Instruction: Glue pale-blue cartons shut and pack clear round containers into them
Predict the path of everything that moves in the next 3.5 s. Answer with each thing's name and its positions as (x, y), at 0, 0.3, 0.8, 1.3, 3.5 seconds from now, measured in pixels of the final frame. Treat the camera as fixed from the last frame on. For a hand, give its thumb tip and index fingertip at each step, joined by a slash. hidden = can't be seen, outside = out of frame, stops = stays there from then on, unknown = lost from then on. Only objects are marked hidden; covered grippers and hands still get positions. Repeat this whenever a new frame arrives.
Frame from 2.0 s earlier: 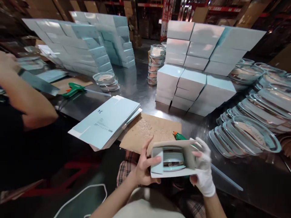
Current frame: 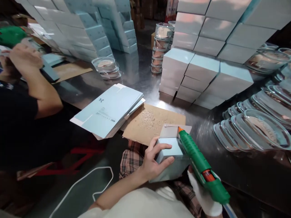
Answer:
pale-blue carton: (169, 159) (165, 158) (172, 167) (169, 170) (257, 59)
green hot glue gun: (201, 167) (202, 151) (189, 141) stops
left hand: (172, 158)/(170, 148) (161, 154)/(160, 145) (164, 161)/(164, 151) (161, 157)/(161, 149) (115, 100)/(103, 93)
right hand: (191, 167)/(193, 172) (193, 152)/(189, 153) (191, 146)/(189, 140) (183, 167)/(179, 153) (194, 131)/(196, 121)

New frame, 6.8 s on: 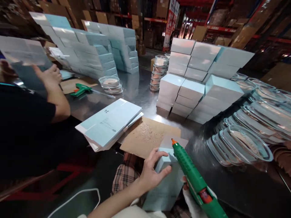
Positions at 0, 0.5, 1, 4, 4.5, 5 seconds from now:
pale-blue carton: (165, 177) (164, 175) (163, 169) hidden (183, 170) hidden
green hot glue gun: (196, 180) (191, 167) (188, 158) stops
clear round containers: (248, 143) (248, 143) (248, 143) (251, 134) (279, 162) hidden
left hand: (169, 167)/(166, 157) (162, 167)/(160, 157) (155, 168)/(151, 158) unknown

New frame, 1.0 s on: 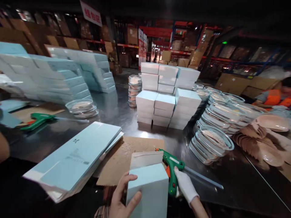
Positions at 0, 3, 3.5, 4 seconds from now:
pale-blue carton: (148, 188) hidden (164, 181) hidden
clear round containers: (216, 138) (211, 130) (219, 148) hidden
right hand: (172, 163)/(172, 177) (204, 137)/(212, 120) (229, 149)/(232, 127) (186, 183)/(187, 157)

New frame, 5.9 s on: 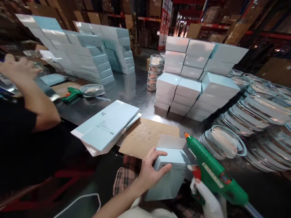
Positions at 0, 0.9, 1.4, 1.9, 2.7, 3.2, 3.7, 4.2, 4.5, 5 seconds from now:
pale-blue carton: (167, 171) (162, 170) (172, 175) (166, 178) (164, 182) (163, 156) (197, 71) (193, 80) stops
pale-blue carton: (107, 124) (107, 124) (107, 124) (107, 124) (107, 124) (107, 124) (107, 124) (111, 122) (112, 123) (146, 168)
green hot glue gun: (213, 171) (194, 155) (183, 151) stops
left hand: (170, 163)/(166, 156) (160, 163)/(157, 155) (167, 171)/(163, 161) (162, 162)/(159, 157) (161, 154)/(159, 152) (137, 133)/(147, 133) (133, 145)/(121, 128) (113, 114)/(101, 108) (119, 115)/(106, 105) (143, 169)/(145, 157)
right hand: (194, 179)/(193, 181) (187, 158)/(184, 161) (188, 152)/(185, 147) (181, 170)/(178, 160) (180, 159)/(178, 156) (170, 173)/(166, 175) (187, 80)/(196, 70) (174, 125)/(175, 116) (179, 150)/(182, 138) (171, 171)/(168, 179)

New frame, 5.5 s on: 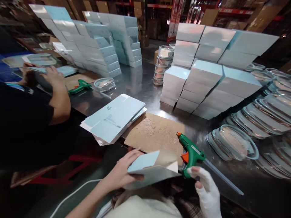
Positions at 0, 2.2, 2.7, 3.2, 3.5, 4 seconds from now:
pale-blue carton: (152, 170) (168, 169) (160, 167) (170, 172) (170, 176) (164, 177)
green hot glue gun: (191, 151) (189, 175) (198, 156) (192, 145) stops
left hand: (146, 182)/(148, 157) (174, 162)/(171, 153) (159, 156)/(156, 148) (167, 166)/(165, 154) (165, 163)/(160, 144) (162, 161)/(161, 156)
right hand: (187, 182)/(183, 167) (178, 172)/(183, 178) (188, 156)/(184, 156) (193, 151)/(192, 151) (192, 159)/(182, 150) (181, 167)/(176, 158)

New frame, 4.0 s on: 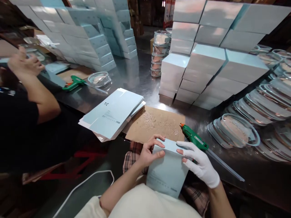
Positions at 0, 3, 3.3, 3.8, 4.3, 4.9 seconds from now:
pale-blue carton: (167, 168) (193, 157) (182, 143) (173, 141) (172, 142) (167, 146)
green hot glue gun: (194, 137) (194, 137) (194, 137) (194, 137) (196, 144) (225, 147)
clear round containers: (238, 130) (281, 124) (176, 145) hidden hidden hidden
left hand: (164, 153)/(163, 149) (183, 183)/(173, 139) (159, 158)/(157, 135) (154, 149)/(150, 136) (168, 162)/(163, 142) (162, 141)/(157, 135)
right hand: (183, 158)/(178, 150) (254, 136)/outside (224, 162)/(213, 147) (184, 137)/(190, 130) (190, 151)/(196, 156) (203, 156)/(203, 159)

